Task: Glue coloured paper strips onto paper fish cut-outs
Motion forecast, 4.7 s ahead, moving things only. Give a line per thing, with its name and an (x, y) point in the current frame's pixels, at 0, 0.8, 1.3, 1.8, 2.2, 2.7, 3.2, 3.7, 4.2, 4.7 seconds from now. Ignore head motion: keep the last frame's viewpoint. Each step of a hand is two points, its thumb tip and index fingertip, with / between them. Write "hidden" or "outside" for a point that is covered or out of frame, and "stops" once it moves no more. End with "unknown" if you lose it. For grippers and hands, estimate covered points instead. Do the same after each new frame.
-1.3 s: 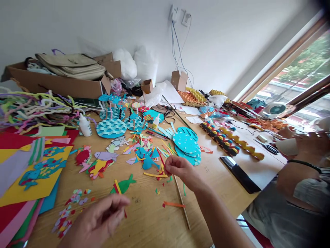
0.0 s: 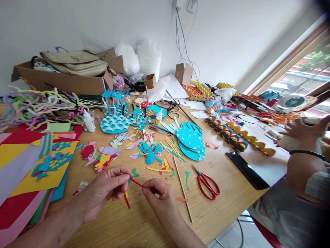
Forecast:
short red paper strip: (137, 183) (170, 197) (177, 187) stops
thin red paper strip: hidden hidden hidden hidden (171, 146) (169, 148) (160, 172) (175, 184) (166, 176) (166, 176)
left hand: (132, 176)/(131, 177) (162, 194)/(160, 196) (155, 207)/(169, 199) (152, 200)/(165, 196) (151, 204)/(163, 200) (161, 164)/(161, 156) (158, 168)/(154, 172) (167, 177)/(169, 178) (164, 200)/(174, 193) (149, 212)/(154, 219)
right hand: (144, 190)/(141, 193) (178, 159)/(175, 160) (178, 152)/(176, 154) (179, 151)/(176, 151) (177, 151)/(175, 153) (172, 157)/(172, 160) (159, 178)/(160, 179) (159, 153)/(155, 153) (162, 149)/(160, 150) (172, 148)/(168, 147)

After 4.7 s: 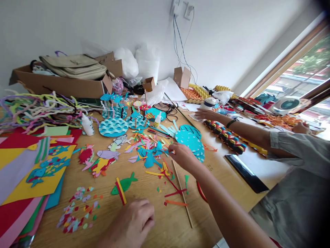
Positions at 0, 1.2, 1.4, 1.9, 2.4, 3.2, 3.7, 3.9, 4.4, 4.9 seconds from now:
short red paper strip: (175, 193) (156, 186) (129, 202) (127, 192) (129, 184) (130, 188) (127, 188) (125, 188) stops
left hand: (148, 219)/(153, 227) (90, 203)/(95, 201) (128, 206)/(128, 211) (127, 178)/(125, 184) (129, 174)/(124, 179) (131, 175)/(124, 181) (123, 176)/(121, 178) (121, 176)/(120, 179) (120, 175)/(118, 179) (118, 176)/(118, 179)
right hand: (171, 152)/(168, 150) (166, 189)/(167, 197) (142, 208)/(139, 213) (139, 198)/(136, 204) (132, 191)/(135, 187) (138, 198)/(131, 202) (132, 196)/(127, 200) (129, 197)/(125, 201) stops

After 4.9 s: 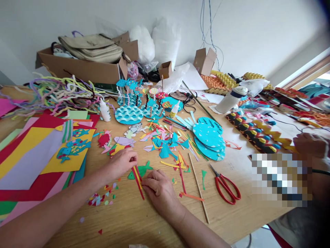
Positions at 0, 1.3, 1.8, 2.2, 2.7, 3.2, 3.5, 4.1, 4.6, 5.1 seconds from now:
short red paper strip: (139, 175) (139, 176) (140, 178) (142, 186) (137, 174) (136, 174) (136, 175) (134, 180) stops
left hand: (133, 162)/(134, 165) (133, 162)/(135, 164) (134, 163)/(134, 168) (132, 172)/(137, 177) (129, 203)/(145, 191) (130, 205)/(146, 193) (130, 206)/(146, 194) (113, 190)/(133, 181) (133, 193)/(142, 192) (134, 190)/(141, 193)
right hand: (144, 184)/(139, 186) (144, 185)/(139, 187) (147, 193)/(144, 193) (150, 169)/(147, 175) (142, 172)/(140, 176) (139, 165)/(137, 168) (138, 159)/(137, 162) (147, 201)/(147, 201) (147, 198)/(144, 198) (148, 195)/(144, 198)

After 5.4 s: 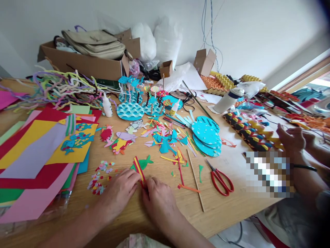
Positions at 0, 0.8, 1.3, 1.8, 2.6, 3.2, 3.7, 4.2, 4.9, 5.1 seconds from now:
red paper strip end piece: (143, 186) (143, 186) (143, 184) (142, 180) hidden hidden hidden hidden (142, 189) (144, 193)
left hand: (135, 182)/(140, 185) (124, 176)/(138, 172) (127, 176)/(140, 176) (136, 177)/(141, 178) (140, 174)/(141, 178) (126, 173)/(138, 169) (128, 177)/(139, 171) (128, 177)/(139, 173) (125, 176)/(137, 173) (123, 175)/(136, 173)
right hand: (148, 188)/(145, 188) (148, 183)/(146, 184) (148, 189)/(145, 189) (147, 184)/(144, 188) (144, 176)/(141, 177) (147, 176)/(143, 179) (148, 176)/(144, 178) (149, 176)/(146, 180) (146, 201)/(143, 201) (157, 200)/(153, 199)

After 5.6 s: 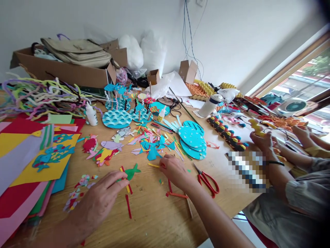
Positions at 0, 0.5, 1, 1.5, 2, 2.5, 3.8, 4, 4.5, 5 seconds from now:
yellow paper strip: (156, 166) (156, 166) (152, 170) (147, 176) (145, 167) (142, 167) (135, 172) (137, 176) (136, 175) (129, 176)
left hand: (115, 186)/(130, 183) (122, 187)/(138, 186) (145, 164)/(144, 164) (147, 161)/(145, 163) (134, 153)/(134, 153) (141, 167)/(142, 164) (133, 163)/(128, 168) (131, 161)/(124, 167) (135, 164)/(127, 171) (125, 165)/(123, 168)
right hand: (163, 166)/(161, 168) (163, 166)/(162, 169) (159, 168)/(157, 170) (159, 167)/(157, 169) (153, 170)/(151, 170) (149, 173)/(146, 176) (136, 176)/(139, 184) (145, 175)/(144, 185) (141, 179)/(135, 181) (133, 182)/(130, 185)

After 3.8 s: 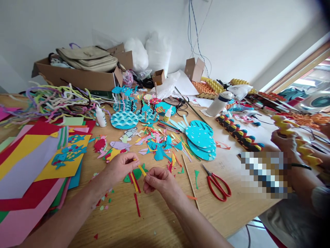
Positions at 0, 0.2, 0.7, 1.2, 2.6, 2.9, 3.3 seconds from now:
yellow paper strip: (143, 172) (145, 176) (144, 174) (137, 175) stops
left hand: (141, 162)/(136, 168) (139, 161)/(133, 167) (143, 164)/(135, 170) (133, 164)/(131, 168) (130, 165)/(130, 168) stops
right hand: (144, 175)/(147, 184) (153, 175)/(151, 185) (149, 179)/(143, 181) (141, 181)/(138, 185) stops

